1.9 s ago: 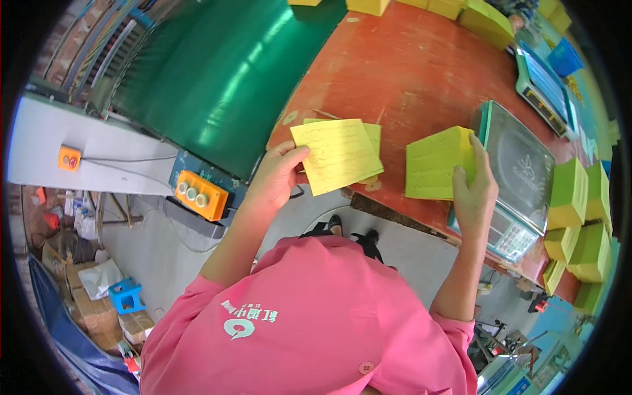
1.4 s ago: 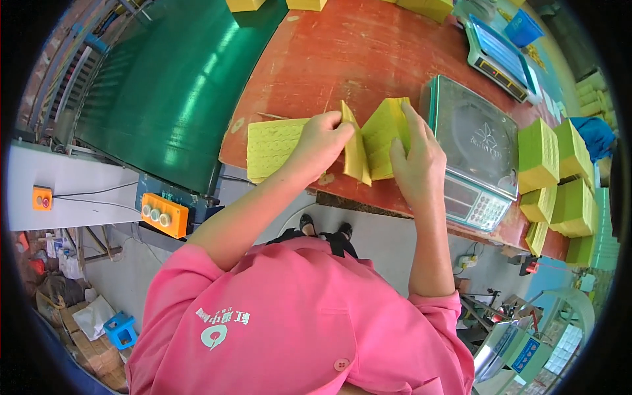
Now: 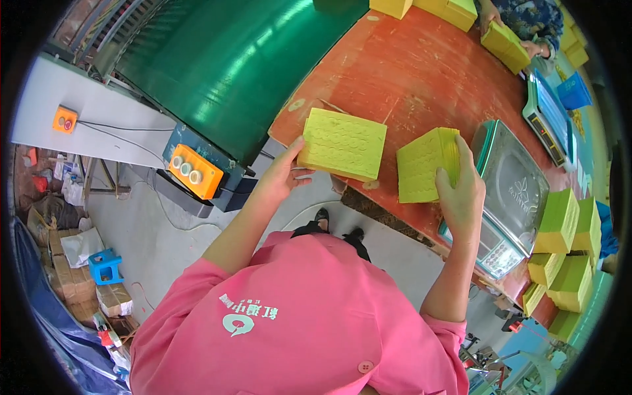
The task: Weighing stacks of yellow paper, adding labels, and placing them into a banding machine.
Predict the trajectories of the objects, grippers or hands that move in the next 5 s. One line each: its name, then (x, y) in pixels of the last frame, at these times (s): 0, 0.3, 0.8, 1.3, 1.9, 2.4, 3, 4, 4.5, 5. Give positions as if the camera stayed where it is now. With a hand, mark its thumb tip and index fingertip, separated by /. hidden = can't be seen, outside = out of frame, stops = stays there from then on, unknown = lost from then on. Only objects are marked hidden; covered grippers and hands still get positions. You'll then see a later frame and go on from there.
thick stack of yellow paper: (428, 165) (430, 166) (445, 160) (445, 161) (451, 165) (448, 167) (448, 168) (442, 167) stops
small stack of yellow paper: (343, 144) (349, 143) (437, 150) (439, 149) (438, 149) (433, 153) (426, 154) (398, 153) (391, 152) (401, 152)
left hand: (299, 138)/(308, 149) (318, 144)/(313, 146) (410, 183)/(389, 139) (413, 172)/(397, 112) (406, 167)/(415, 127) (405, 164)/(414, 126) (406, 164)/(413, 125) (388, 159)/(391, 119) (375, 155)/(380, 116) unknown
right hand: (446, 171)/(461, 135) (447, 172)/(462, 137) (443, 168)/(460, 140) (444, 171)/(458, 141) (453, 175)/(451, 162) (465, 169)/(464, 172) (473, 171)/(464, 163) (466, 170)/(466, 165) (462, 170)/(465, 162) (454, 173)/(461, 168)

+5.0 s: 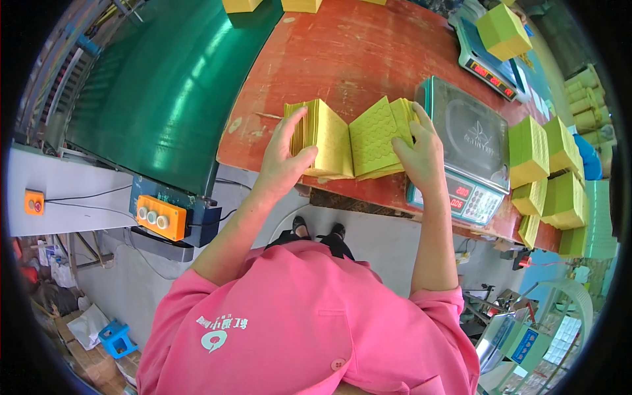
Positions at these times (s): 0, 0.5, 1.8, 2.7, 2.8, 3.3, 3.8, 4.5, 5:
thick stack of yellow paper: (383, 138) (380, 135) (382, 134) (381, 134) (383, 134) (384, 128) (367, 169) (347, 141) (361, 133)
small stack of yellow paper: (326, 136) (332, 134) (333, 131) (335, 131) (334, 130) (338, 126) (309, 131) (296, 134) (331, 128)
loose yellow paper sheets: hidden hidden (352, 135) (358, 133) (358, 132) (361, 134) (363, 117) (417, 24) (417, 24)
right hand: (400, 140)/(406, 134) (390, 136)/(385, 120) (381, 143)/(380, 125) (385, 142)/(380, 127) (385, 142)/(381, 129) (369, 145)/(379, 135) (391, 129)/(386, 115) (369, 114)/(371, 102) (375, 136)/(381, 122)

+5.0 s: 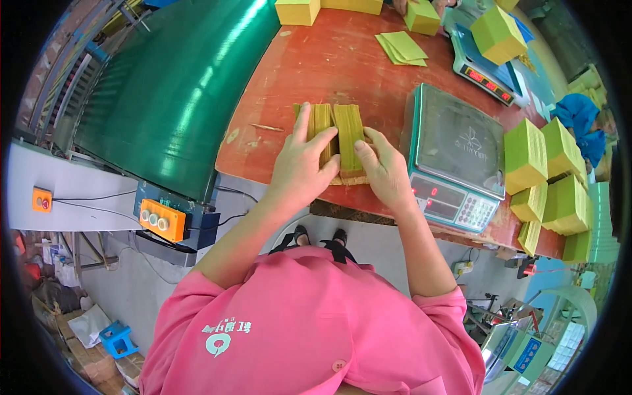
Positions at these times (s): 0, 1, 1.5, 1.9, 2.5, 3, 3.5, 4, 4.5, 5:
thick stack of yellow paper: (347, 143) (330, 145) (328, 145) (334, 130) (342, 130) (329, 128) (331, 120) (444, 130) (460, 123) (472, 135)
left hand: (333, 160)/(331, 129) (300, 132)/(306, 123) (296, 127)/(309, 131) (300, 125)/(314, 110) (316, 125)/(320, 111) (293, 118)/(308, 115) (303, 111)/(323, 113) (402, 107)/(421, 110) (434, 102)/(437, 107) (407, 87)/(389, 71)
right hand: (358, 145)/(366, 132) (357, 140)/(357, 128) (363, 139)/(351, 137) (368, 144)/(364, 121) (371, 125)/(371, 108) (363, 118)/(364, 109) (352, 125)/(362, 104) (481, 159)/(464, 140) (498, 154)/(486, 134) (517, 164)/(526, 143)

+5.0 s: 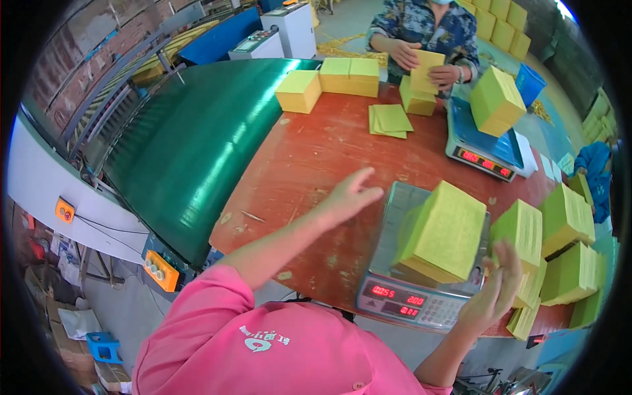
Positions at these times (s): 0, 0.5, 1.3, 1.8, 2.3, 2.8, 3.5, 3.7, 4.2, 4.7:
block of yellow paper: (298, 91) (298, 91) (321, 133) (318, 153) (315, 150) (313, 147) (288, 118) (287, 115) (282, 114) (282, 114)
left hand: (377, 189)/(368, 169) (277, 87)/(275, 95) (317, 130)/(321, 132) (315, 155)/(315, 125) (327, 187)/(343, 159) (321, 173)/(337, 155) (295, 124)/(303, 107) (303, 136)/(307, 114) (306, 224)/(307, 200) (293, 253)/(290, 234)
right hand: (484, 270)/(498, 245) (315, 250)/(320, 234) (317, 247)/(319, 232) (315, 244)/(318, 231) (316, 245)/(318, 231) (316, 245)/(319, 233) (312, 243)/(315, 230) (312, 241)/(316, 229) (301, 259)/(298, 244) (490, 318)/(490, 308)

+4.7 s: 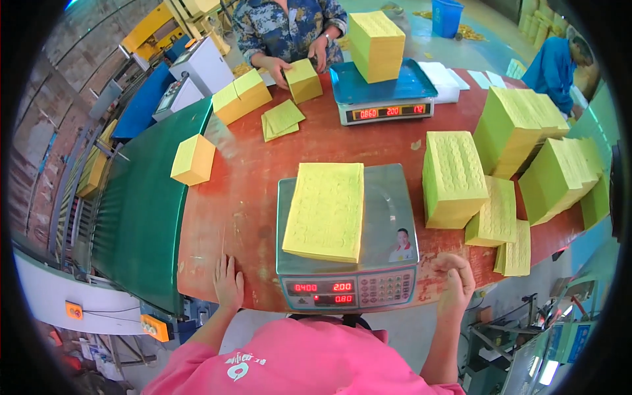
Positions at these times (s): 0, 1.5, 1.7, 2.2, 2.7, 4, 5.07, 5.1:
thick stack of yellow paper: (325, 212) (390, 283) (285, 248) (234, 129) (239, 126) stops
thin stack of yellow paper: (515, 251) (515, 251) (515, 251) (515, 251) (515, 251) (519, 236) (514, 237) (511, 235)
left hand: (240, 275)/(231, 259) (366, 276)/(383, 245) (254, 235)/(282, 231) (228, 130)/(227, 130) (249, 212)/(252, 197) (446, 146)/(434, 143) (502, 265)/(499, 242) (501, 263)/(496, 240)
right hand: (447, 276)/(441, 265) (426, 296)/(431, 272) (328, 265)/(333, 242) (312, 263)/(323, 239) (309, 291)/(308, 275) (500, 266)/(512, 245) (514, 264)/(515, 258) (513, 264)/(514, 258)

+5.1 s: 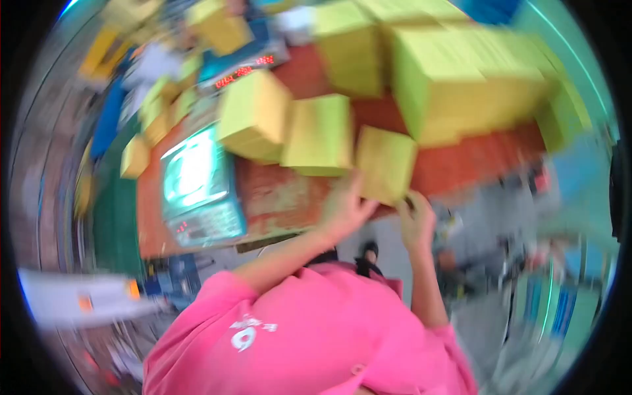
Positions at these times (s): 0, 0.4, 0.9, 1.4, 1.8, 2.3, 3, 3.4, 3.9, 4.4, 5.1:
block of yellow paper: (134, 158) (134, 158) (134, 158) (134, 158) (146, 151) (159, 180) (158, 259) (167, 195) (183, 151) (177, 162) (183, 160)
thin stack of yellow paper: (385, 165) (397, 180) (384, 182) stops
left hand: (372, 200)/(361, 173) (381, 213)/(373, 191) (284, 212)/(290, 197) (125, 195)/(129, 192) (133, 147)/(137, 150) (154, 176)/(157, 171) (148, 262)/(157, 252) (155, 194)/(160, 179) (181, 158)/(192, 149) (169, 216)/(176, 229) (171, 159)/(164, 138)
right hand: (405, 202)/(409, 194) (422, 210)/(424, 204) (420, 223)/(417, 226) (197, 212)/(193, 211) (164, 231)/(163, 229) (171, 244)/(172, 244) (174, 273)/(173, 257) (173, 229)/(170, 207) (159, 152)/(167, 141) (168, 174)/(163, 158) (183, 175)/(183, 158)

